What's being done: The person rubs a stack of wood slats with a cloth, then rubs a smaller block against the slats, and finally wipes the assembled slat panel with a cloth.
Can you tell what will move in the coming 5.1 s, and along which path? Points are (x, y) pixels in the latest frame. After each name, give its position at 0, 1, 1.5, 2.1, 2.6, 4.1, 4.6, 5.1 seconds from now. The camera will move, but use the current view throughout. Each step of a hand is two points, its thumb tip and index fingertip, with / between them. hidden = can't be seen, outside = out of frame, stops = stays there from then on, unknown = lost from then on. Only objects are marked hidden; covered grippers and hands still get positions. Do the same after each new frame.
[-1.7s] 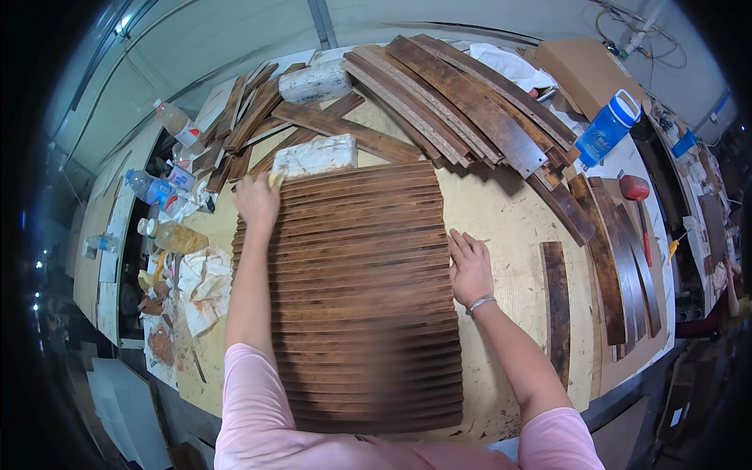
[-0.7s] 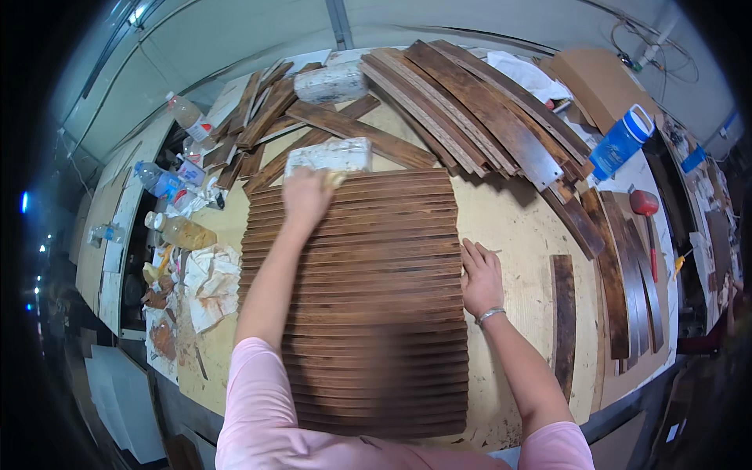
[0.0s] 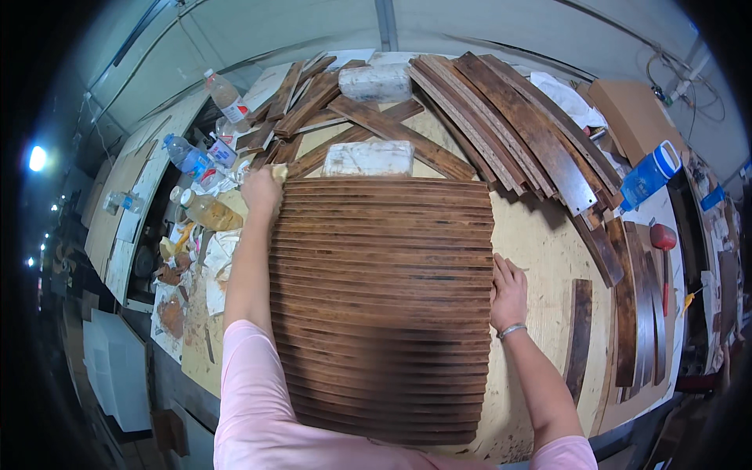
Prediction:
small yellow sponge block: (278, 173) (393, 195) (387, 207) (282, 199) (458, 238) (354, 214) (270, 212) (348, 217)
left hand: (282, 178)/(274, 177) (394, 205)/(385, 193) (383, 211)/(376, 198) (293, 202)/(286, 192) (441, 244)/(442, 225) (346, 222)/(339, 206) (265, 208)/(272, 212) (336, 219)/(329, 208)
right hand: (495, 286)/(493, 261) (489, 288)/(490, 258) (488, 285)/(487, 259) (492, 286)/(490, 260) (495, 286)/(492, 261) (494, 284)/(491, 259) (494, 259)/(494, 231) (495, 258)/(497, 234)

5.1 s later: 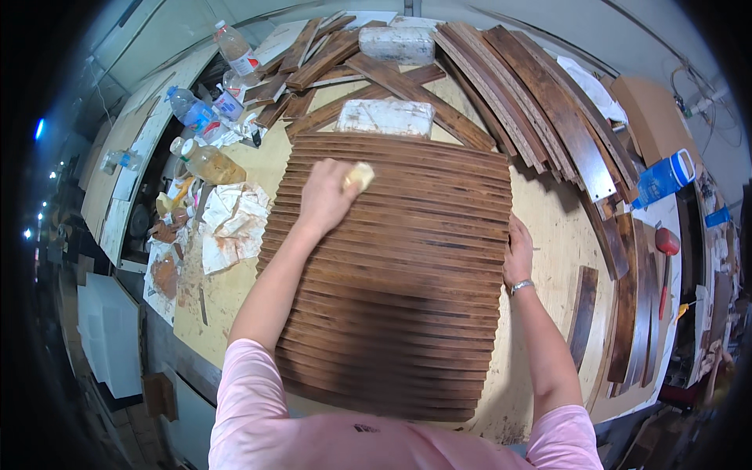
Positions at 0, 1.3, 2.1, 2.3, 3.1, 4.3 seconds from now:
small yellow sponge block: (360, 176) (294, 129) (500, 153) (500, 171) (275, 174) (254, 195)
left hand: (346, 177)/(340, 165) (297, 134)/(285, 130) (503, 164)/(496, 149) (498, 180)/(498, 164) (280, 179)/(274, 168) (254, 199)/(251, 187)

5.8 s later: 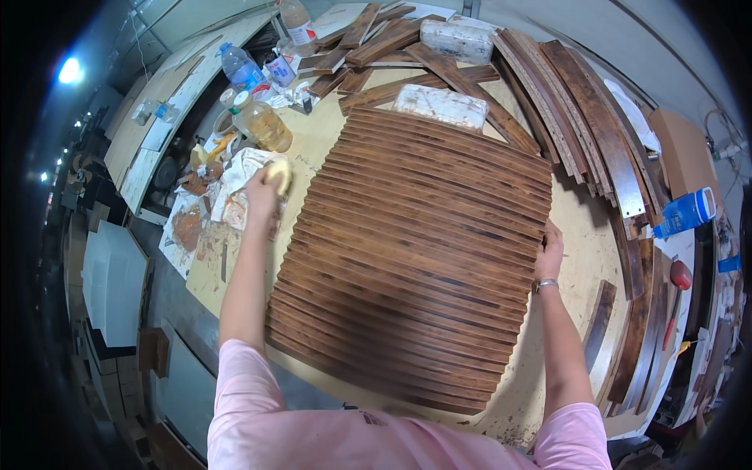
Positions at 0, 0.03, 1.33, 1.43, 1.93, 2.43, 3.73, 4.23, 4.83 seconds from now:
small yellow sponge block: (278, 176) (295, 179) (374, 226) (477, 263) (498, 263) (527, 278) (442, 269) (267, 235) (291, 247)
left hand: (284, 181)/(283, 172) (294, 184)/(293, 174) (380, 232)/(368, 226) (472, 272)/(465, 263) (495, 270)/(485, 261) (526, 279)/(514, 271) (445, 281)/(442, 263) (276, 237)/(264, 225) (283, 252)/(280, 235)
right hand: (542, 244)/(543, 220) (542, 244)/(543, 219) (539, 240)/(539, 214) (536, 240)/(538, 213) (496, 366)/(526, 330) (446, 401)/(490, 356) (449, 398)/(497, 354) (456, 395)/(499, 355) (469, 403)/(509, 359)

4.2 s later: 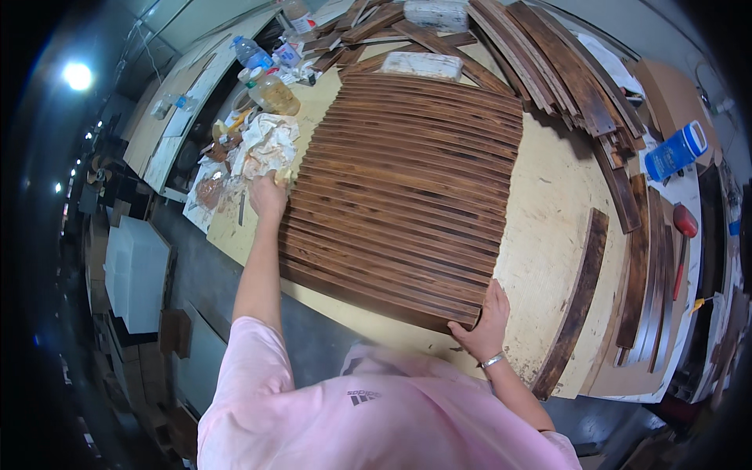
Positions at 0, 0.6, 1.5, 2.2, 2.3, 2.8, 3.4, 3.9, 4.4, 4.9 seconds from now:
small yellow sponge block: (282, 179) (290, 182) (331, 125) (336, 65) (342, 63) (342, 65) (518, 99) (503, 85) (536, 115) (411, 85)
left hand: (290, 179)/(280, 171) (295, 191)/(293, 177) (333, 134)/(341, 123) (346, 75)/(345, 69) (350, 75)/(345, 70) (348, 79)/(344, 71) (513, 107)/(512, 99) (498, 96)/(501, 86) (528, 120)/(536, 115) (393, 92)/(411, 89)
right hand: (452, 324)/(491, 280) (467, 337)/(505, 291) (463, 349)/(502, 299) (458, 351)/(501, 302) (458, 353)/(502, 302) (450, 351)/(496, 301) (443, 341)/(488, 293) stops

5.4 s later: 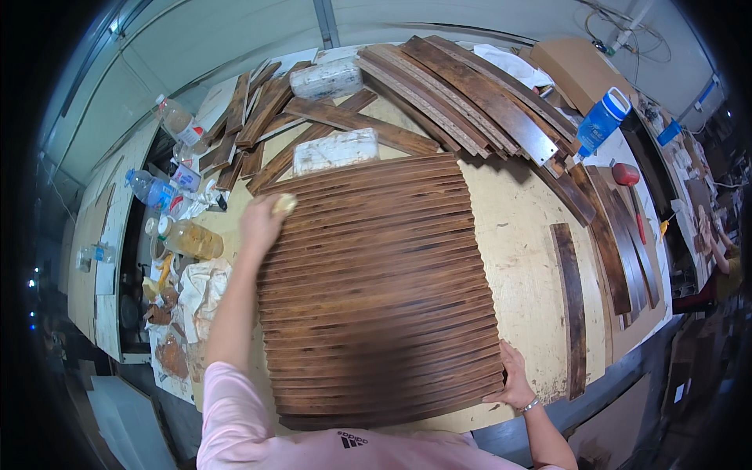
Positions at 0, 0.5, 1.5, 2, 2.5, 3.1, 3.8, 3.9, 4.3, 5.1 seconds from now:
small yellow sponge block: (284, 204) (294, 208) (268, 323) (261, 382) stops
stained white cloth: (203, 300) (203, 300) (241, 318) (480, 369) (441, 378) (365, 390) (438, 379) (436, 376) (443, 368) (443, 359)
left hand: (282, 211)/(281, 198) (298, 219)/(290, 206) (184, 354)/(169, 322) (494, 370)/(493, 343) (427, 381)/(428, 365) (376, 393)/(381, 380) (448, 388)/(461, 375) (446, 385)/(459, 373) (458, 381)/(474, 369) (459, 373)/(484, 361)
right hand: (480, 403)/(497, 343) (486, 401)/(502, 341) (490, 388)/(505, 334) (473, 386)/(485, 343) (467, 388)/(487, 337) (471, 387)/(493, 331) (467, 390)/(484, 337) (467, 388)/(484, 335) (465, 389)/(483, 334) (463, 372)/(491, 338)

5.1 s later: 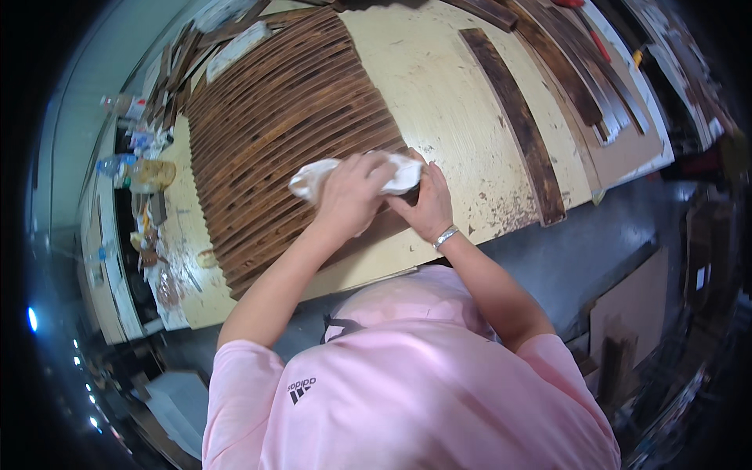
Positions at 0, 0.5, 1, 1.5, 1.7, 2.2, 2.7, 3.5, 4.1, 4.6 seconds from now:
stained white cloth: (355, 180) (351, 177) (322, 193) (278, 222) (320, 215) (340, 200) (394, 174) (366, 188) (203, 279) (212, 307)
left hand: (377, 193)/(393, 167) (374, 191)/(384, 178) (348, 205)/(358, 190) (300, 232)/(312, 219) (346, 226)/(358, 212) (366, 210)/(376, 193) (415, 189)/(437, 176) (383, 205)/(401, 193) (225, 270)/(223, 260) (224, 300)/(215, 289)
right hand: (392, 197)/(411, 151) (418, 178)/(421, 157) (418, 177)/(422, 155) (417, 179)/(414, 149) (416, 179)/(412, 149) (403, 186)/(419, 146) (397, 225)/(409, 176) (397, 218)/(418, 164) (400, 207)/(396, 154) unknown

